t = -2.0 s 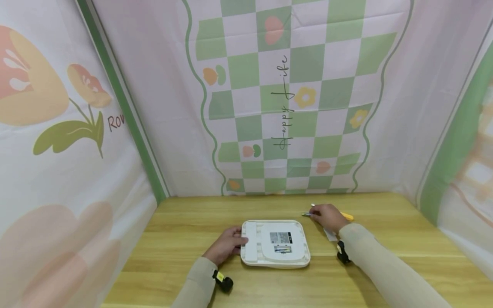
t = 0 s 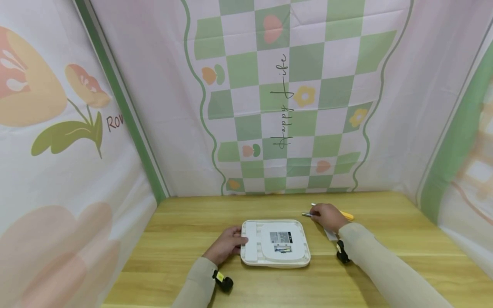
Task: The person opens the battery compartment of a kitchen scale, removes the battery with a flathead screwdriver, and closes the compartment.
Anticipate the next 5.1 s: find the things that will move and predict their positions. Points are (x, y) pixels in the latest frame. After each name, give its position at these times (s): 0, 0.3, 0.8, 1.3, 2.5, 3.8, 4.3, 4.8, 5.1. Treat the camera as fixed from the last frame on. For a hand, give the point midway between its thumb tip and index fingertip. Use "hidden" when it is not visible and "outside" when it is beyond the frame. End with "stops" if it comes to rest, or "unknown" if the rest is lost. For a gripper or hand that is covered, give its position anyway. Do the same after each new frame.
right hand: (320, 217) (320, 217) (320, 217) (320, 217) (322, 219) (320, 219) (317, 222) (315, 226) (313, 228)

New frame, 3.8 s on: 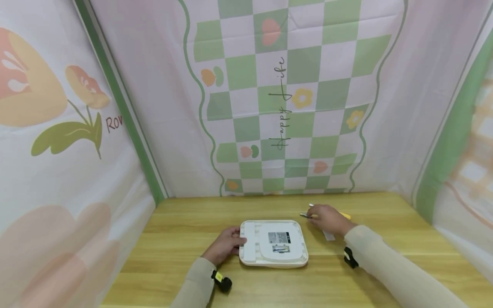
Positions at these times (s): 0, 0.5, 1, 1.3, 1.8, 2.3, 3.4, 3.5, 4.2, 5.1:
right hand: (317, 219) (315, 222) (313, 226) (311, 228) (308, 230) (306, 231) (301, 240) (301, 241) (296, 244) (293, 249)

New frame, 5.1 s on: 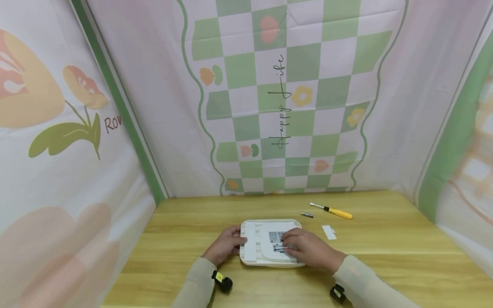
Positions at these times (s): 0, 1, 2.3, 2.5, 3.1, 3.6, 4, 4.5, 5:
small blue-silver battery: (280, 250) (280, 250) (279, 248) (280, 248) (280, 246) (282, 242) (283, 241) (288, 236) (292, 235)
right hand: (294, 249) (294, 250) (295, 249) (295, 249) (295, 244) (297, 241) (298, 240) (303, 236) (307, 235)

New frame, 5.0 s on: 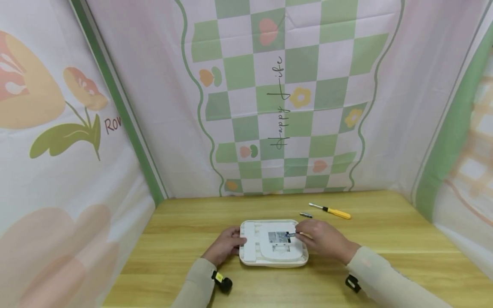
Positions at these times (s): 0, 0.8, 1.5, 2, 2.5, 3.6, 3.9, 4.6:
small blue-silver battery: (291, 234) (296, 233) (302, 232) (308, 229) (313, 226) (321, 220) stops
right hand: (306, 234) (311, 233) (316, 231) (320, 229) (328, 227) (335, 222) stops

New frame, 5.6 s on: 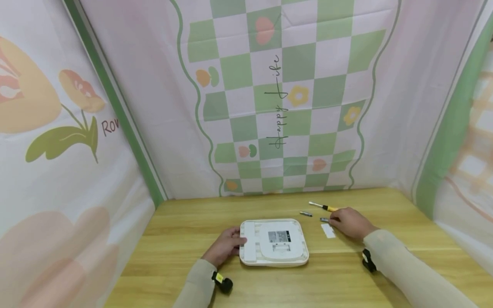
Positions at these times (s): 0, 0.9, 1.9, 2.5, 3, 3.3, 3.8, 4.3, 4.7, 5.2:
right hand: (338, 223) (340, 224) (344, 224) (343, 228) (343, 231) (343, 231) (343, 229) (346, 228) (343, 225) (338, 224)

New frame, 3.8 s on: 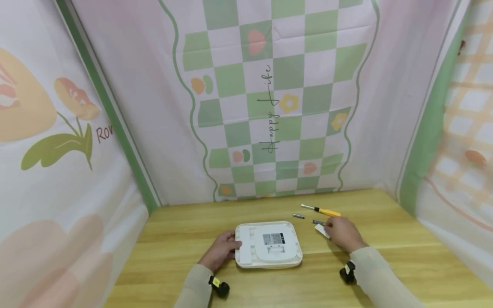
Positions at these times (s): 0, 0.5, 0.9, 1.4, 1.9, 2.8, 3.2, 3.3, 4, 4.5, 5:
white plastic battery cover: (323, 231) (325, 230) (324, 228) (322, 228) (316, 226) (313, 229) stops
right hand: (334, 229) (337, 227) (334, 225) (329, 224) (326, 228) (323, 230) stops

